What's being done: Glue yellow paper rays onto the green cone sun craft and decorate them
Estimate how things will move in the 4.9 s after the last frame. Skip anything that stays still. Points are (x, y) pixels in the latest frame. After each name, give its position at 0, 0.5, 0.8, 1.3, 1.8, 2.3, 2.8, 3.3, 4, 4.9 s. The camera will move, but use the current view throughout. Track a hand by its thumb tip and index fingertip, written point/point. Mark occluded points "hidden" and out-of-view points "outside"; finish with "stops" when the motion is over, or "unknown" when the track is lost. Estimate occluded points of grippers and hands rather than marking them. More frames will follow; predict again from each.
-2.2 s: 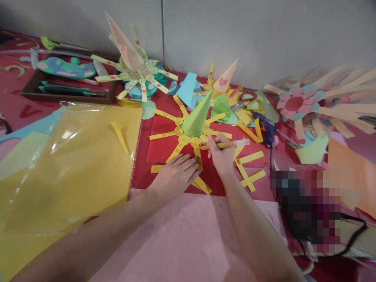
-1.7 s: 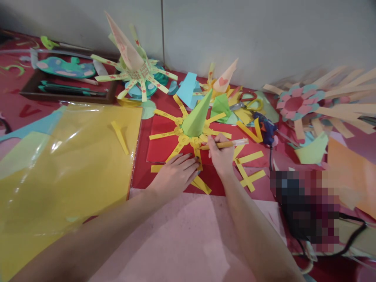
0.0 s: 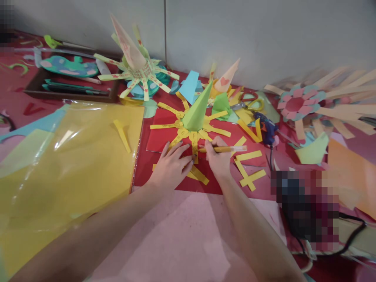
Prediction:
yellow pen with clear cap: (223, 150) (228, 147) (214, 155) (235, 157) (227, 146) (236, 147) (233, 147) (232, 147) (223, 147) (224, 150)
left hand: (190, 160)/(193, 160) (192, 162)/(194, 156) (188, 156)/(187, 140) (188, 158)/(193, 146) (197, 169)/(197, 162) (195, 167)/(198, 158) (194, 166)/(198, 157) (194, 167)/(198, 157) (194, 167)/(198, 159) (194, 166)/(197, 162)
right hand: (204, 140)/(212, 152) (221, 132)/(220, 134) (203, 142)/(204, 141) (226, 135)/(212, 138) (209, 136)/(212, 146) (223, 132)/(222, 146) (220, 133)/(219, 146) (219, 134)/(218, 147) (206, 135)/(211, 147) (208, 138)/(213, 151)

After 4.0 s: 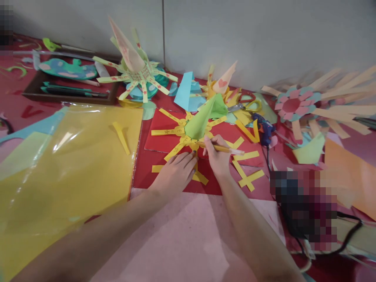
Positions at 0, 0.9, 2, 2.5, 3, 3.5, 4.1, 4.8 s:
yellow pen with clear cap: (222, 148) (222, 151) (232, 151) (225, 144) (221, 145) (231, 149) (221, 148) (225, 147)
left hand: (193, 168)/(197, 160) (193, 167)/(196, 163) (195, 164)/(197, 150) (195, 165)/(195, 155) (195, 168)/(194, 157) stops
right hand: (205, 137)/(210, 149) (206, 140)/(211, 152) (218, 135)/(218, 147) (210, 133)/(213, 145) (208, 136)/(211, 147) (217, 135)/(216, 147) (206, 137)/(210, 148) (210, 138)/(214, 150)

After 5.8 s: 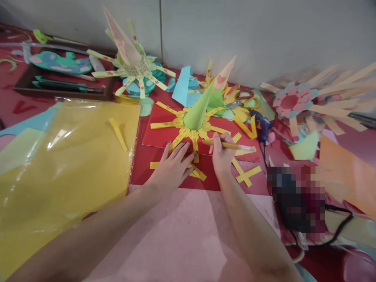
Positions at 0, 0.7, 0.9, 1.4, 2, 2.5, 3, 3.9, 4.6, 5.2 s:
yellow pen with clear cap: (229, 145) (224, 148) (230, 149) (220, 148) (223, 148) (224, 148) (238, 151) (204, 165) (230, 156) (221, 140)
left hand: (192, 165)/(194, 154) (193, 167)/(193, 154) (194, 169)/(199, 155) (193, 168)/(198, 155) (192, 167)/(197, 156) (193, 167)/(198, 155) (193, 165)/(198, 155) (185, 153)/(186, 139) (195, 171)/(198, 154) (195, 170)/(194, 152)
right hand: (215, 134)/(217, 145) (208, 137)/(212, 149) (216, 135)/(217, 147) (205, 138)/(210, 150) (207, 140)/(212, 151) (208, 139)/(215, 151) (229, 134)/(223, 137) (197, 154)/(195, 153) (220, 140)/(213, 142) (205, 129)/(208, 141)

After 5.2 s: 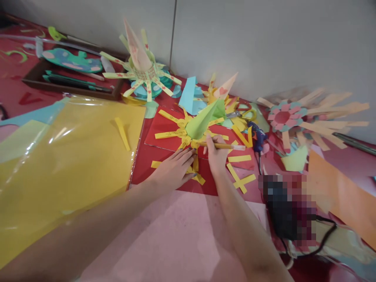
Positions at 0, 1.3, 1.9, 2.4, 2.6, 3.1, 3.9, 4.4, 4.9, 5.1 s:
yellow paper sun craft with green cone: (196, 129) (196, 128) (196, 128) (200, 123) stops
yellow pen with clear cap: (222, 146) (223, 151) (227, 151) (200, 156) (200, 156) (222, 155) stops
left hand: (195, 173)/(195, 156) (194, 169)/(194, 165) (191, 168)/(194, 165) (191, 168)/(195, 163) (192, 167)/(196, 162) (193, 167)/(196, 157) (194, 171)/(196, 160) stops
right hand: (208, 134)/(210, 146) (209, 139)/(209, 152) (214, 140)/(213, 150) (197, 146)/(195, 143) (196, 146)/(194, 143) (218, 140)/(213, 135) (206, 140)/(210, 151) stops

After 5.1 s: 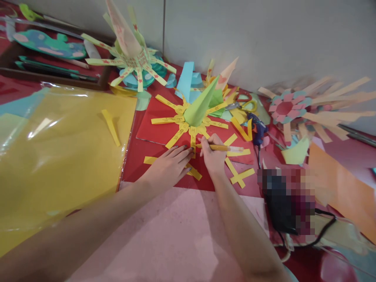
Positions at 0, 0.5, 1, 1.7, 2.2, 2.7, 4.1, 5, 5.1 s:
yellow pen with clear cap: (219, 147) (219, 149) (209, 153) (216, 163) (215, 164) (205, 156) (215, 144) (221, 144) (219, 144)
left hand: (189, 166)/(193, 156) (190, 163)/(193, 147) (183, 156)/(185, 137) (184, 156)/(183, 137) (182, 152)/(181, 133) (185, 156)/(186, 139) (185, 161)/(189, 145) stops
right hand: (202, 137)/(207, 148) (212, 135)/(215, 132) (207, 141)/(207, 136) (205, 141)/(201, 142) (205, 142)/(200, 145) (197, 144)/(197, 141) (199, 136)/(200, 140) (205, 135)/(208, 144) (203, 135)/(207, 145)

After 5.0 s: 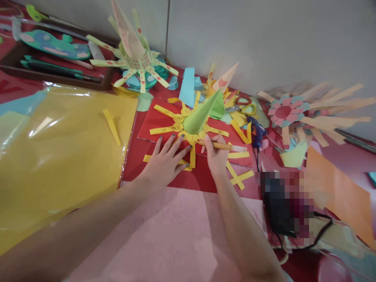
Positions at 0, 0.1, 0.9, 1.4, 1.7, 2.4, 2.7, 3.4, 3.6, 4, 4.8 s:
yellow pen with clear cap: (222, 146) (220, 146) (219, 146) (200, 152) (203, 151) (219, 147) (219, 147) (217, 148) stops
left hand: (185, 162)/(191, 147) (185, 163)/(191, 149) (186, 165)/(191, 151) (187, 162)/(190, 146) (189, 166)/(191, 149) stops
right hand: (206, 136)/(209, 146) (204, 137)/(207, 146) (202, 140)/(207, 148) (198, 140)/(194, 138) (201, 138)/(197, 132) (205, 135)/(208, 148) (204, 136)/(208, 148) (202, 137)/(207, 149) (200, 138)/(205, 150) stops

